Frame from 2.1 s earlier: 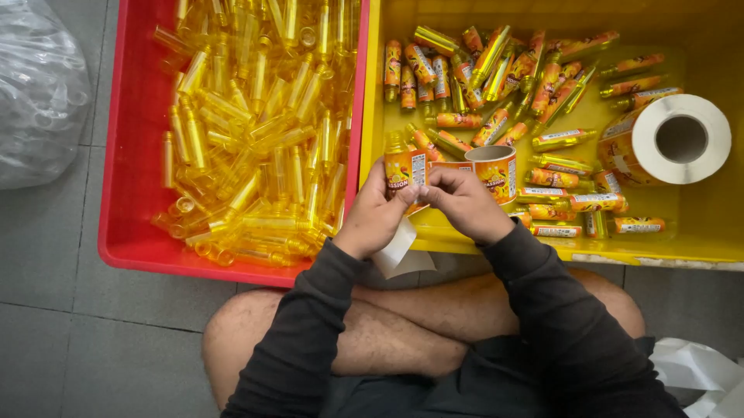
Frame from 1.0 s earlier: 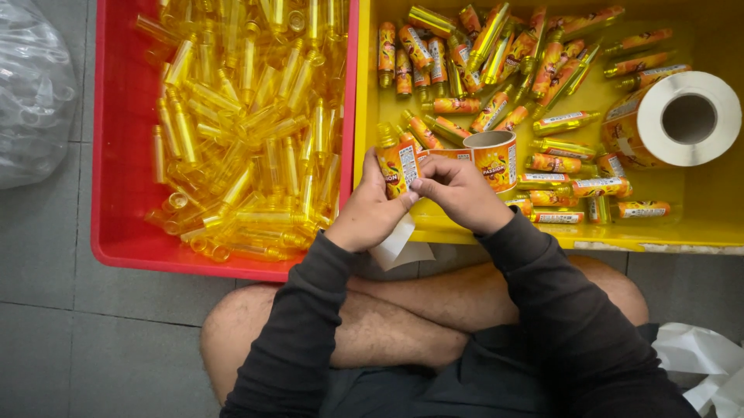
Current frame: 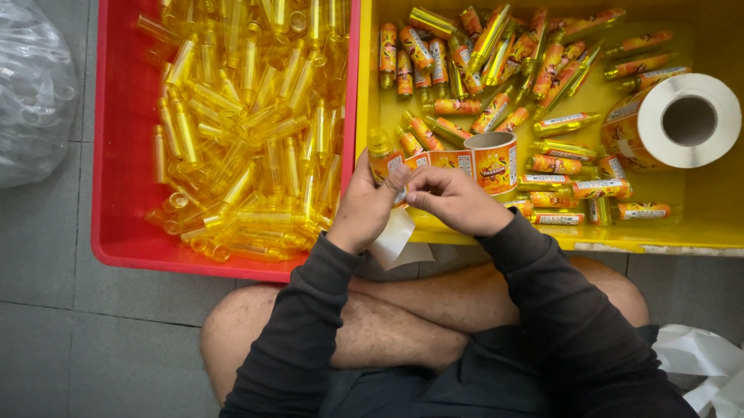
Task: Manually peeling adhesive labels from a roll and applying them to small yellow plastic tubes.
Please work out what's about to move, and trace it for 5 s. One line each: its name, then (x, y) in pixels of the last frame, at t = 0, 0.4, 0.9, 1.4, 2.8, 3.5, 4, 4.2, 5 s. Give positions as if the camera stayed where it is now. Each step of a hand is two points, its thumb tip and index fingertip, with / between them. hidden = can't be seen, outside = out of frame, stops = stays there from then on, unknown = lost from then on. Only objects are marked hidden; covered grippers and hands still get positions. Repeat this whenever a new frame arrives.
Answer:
yellow tube with orange label: (385, 163) (386, 157) (365, 164) (370, 161) (375, 162) (401, 174) (414, 179) (422, 172) (472, 102)
left hand: (403, 170)/(395, 142) (406, 186)/(383, 143) (374, 159)/(382, 153) (401, 176)/(385, 151) (408, 191)/(374, 135) (418, 184)/(412, 156) (430, 184)/(422, 168) (424, 182)/(395, 140) (397, 241)/(394, 218)
right hand: (410, 203)/(408, 204) (413, 194)/(411, 197) (411, 196)/(408, 196) (410, 196)/(407, 195) (415, 188)/(412, 182) (437, 172)/(420, 160) (433, 171)/(421, 153) (453, 148)/(441, 136) (427, 182)/(407, 160)

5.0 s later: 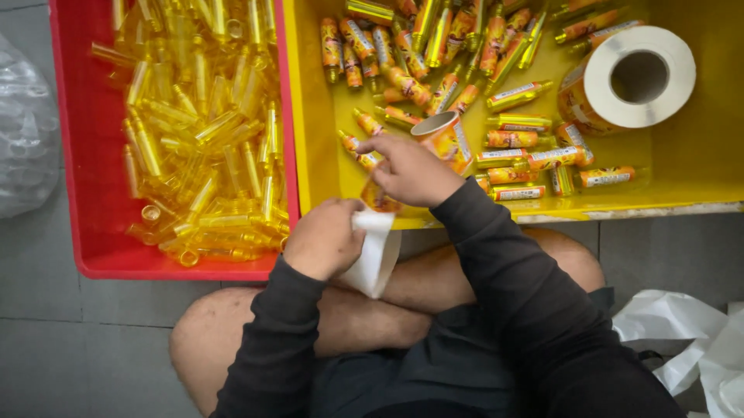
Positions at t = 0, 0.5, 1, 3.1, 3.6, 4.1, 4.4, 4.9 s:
small label roll with trailing strip: (442, 142) (437, 142) (398, 181) (355, 184) (389, 138) (442, 122) (499, 60) (513, 81)
orange adhesive label: hidden (386, 210) (379, 217) hidden hidden hidden (377, 230) (382, 201)
left hand: (361, 231)/(359, 208) (350, 257)/(330, 195) (353, 226)/(366, 197) unknown
right hand: (382, 170)/(361, 150) (389, 175)/(379, 178) (417, 152)/(388, 122) (404, 161)/(404, 113) (463, 118)/(460, 92) (508, 81)/(503, 86) (537, 76)/(546, 61) (371, 221)/(372, 189)

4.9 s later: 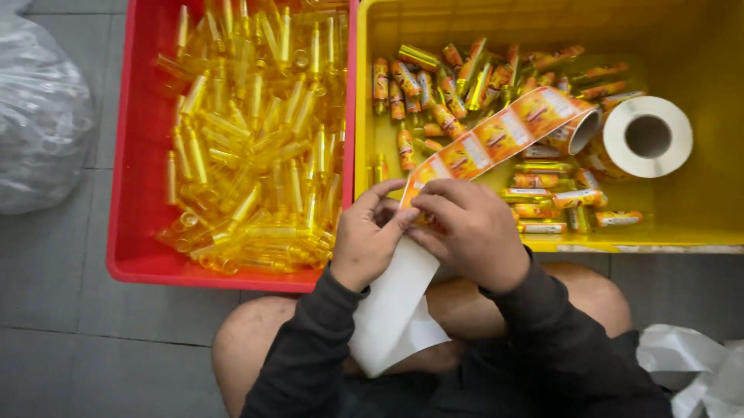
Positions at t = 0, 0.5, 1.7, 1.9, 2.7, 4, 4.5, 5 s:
small label roll with trailing strip: (529, 122) (529, 115) (516, 123) (544, 118) stops
orange adhesive label: (421, 211) (413, 192) (587, 111) (388, 192) (220, 200) (514, 143) (504, 140) (501, 135)
left hand: (414, 213)/(402, 182) (408, 222)/(404, 171) (408, 267)/(416, 205) (371, 241)/(352, 168) (212, 217)/(143, 173) (278, 162)/(248, 163) (296, 174)/(271, 176) (301, 172)/(278, 154)
right hand: (411, 229)/(416, 198) (421, 199)/(413, 185) (626, 135)/(610, 116) (401, 222)/(413, 195) (244, 216)/(249, 190) (517, 156)/(521, 140) (511, 138)/(514, 135) (508, 132)/(507, 130)

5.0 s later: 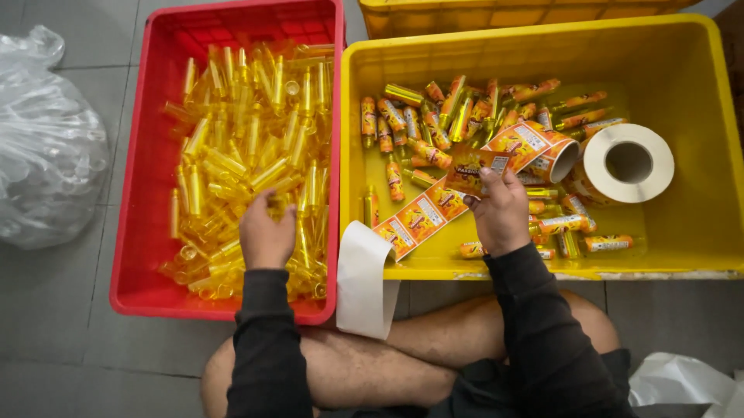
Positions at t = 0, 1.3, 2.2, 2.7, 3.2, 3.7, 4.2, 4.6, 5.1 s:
orange adhesive label: (477, 170) (436, 201) (422, 211) (422, 209) (419, 213) (416, 216) (418, 217) (414, 221) (406, 223)
clear yellow plastic tube: (277, 207) (359, 212) (375, 216) stops
left hand: (293, 209)/(272, 193) (368, 224)/(363, 198) (379, 224)/(365, 197) (373, 224)/(366, 195) (377, 223)/(364, 198) (374, 219)/(362, 194) (372, 218)/(365, 190) (367, 215)/(366, 190) (364, 216)/(363, 191)
right hand: (483, 166)/(482, 165) (439, 209)/(437, 185) (425, 212)/(425, 193) (428, 211)/(428, 191) (419, 216)/(421, 197) (416, 223)/(417, 200) (416, 215)/(417, 199) (411, 219)/(414, 205) (404, 227)/(406, 211)

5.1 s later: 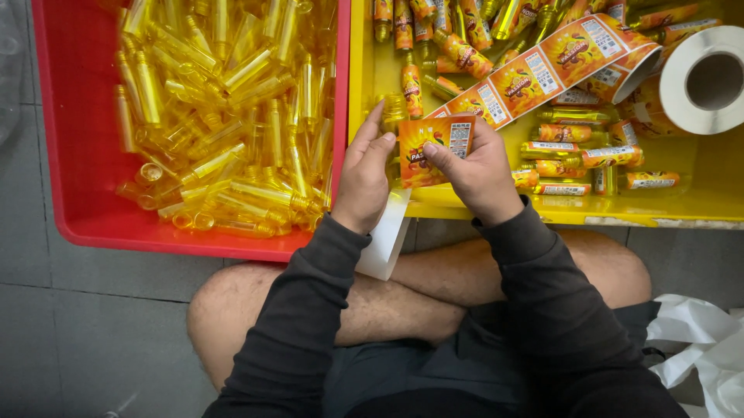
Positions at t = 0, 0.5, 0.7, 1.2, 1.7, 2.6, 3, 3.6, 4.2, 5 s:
orange adhesive label: (435, 151) (433, 154) (433, 154) (431, 155) (432, 155) (434, 153) (438, 148) (427, 156) (430, 140) (419, 138)
left hand: (381, 136)/(380, 102) (381, 140)/(380, 106) (381, 142)/(380, 107) (381, 142)/(381, 107) (382, 142)/(383, 106) (413, 156)/(399, 103) (435, 184)/(399, 103) (398, 135)/(400, 108) (420, 167)/(408, 116) (418, 158)/(412, 117)

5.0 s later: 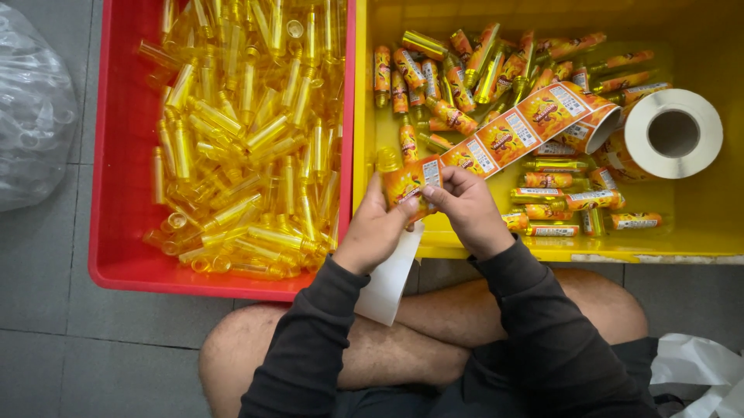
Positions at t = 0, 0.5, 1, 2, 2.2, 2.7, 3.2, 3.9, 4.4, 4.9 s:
orange adhesive label: (414, 186) (415, 186) (412, 185) (413, 187) (411, 188) (414, 185) (407, 199) (412, 186) (406, 198) (407, 194)
left hand: (413, 202)/(406, 169) (421, 219)/(407, 167) (419, 207)/(406, 170) (425, 224)/(407, 164) (413, 203)/(406, 168) (414, 214)/(394, 167) (389, 182)/(393, 163) (418, 208)/(394, 161) (387, 177)/(394, 164) (406, 198)/(401, 164)
right hand: (426, 188)/(428, 183) (430, 183)/(432, 180) (428, 185)/(429, 181) (431, 182)/(431, 178) (427, 188)/(429, 183) (432, 184)/(432, 184) (420, 199)/(422, 198) (431, 185)/(431, 187) (426, 194)/(424, 197) (426, 191)/(425, 195)

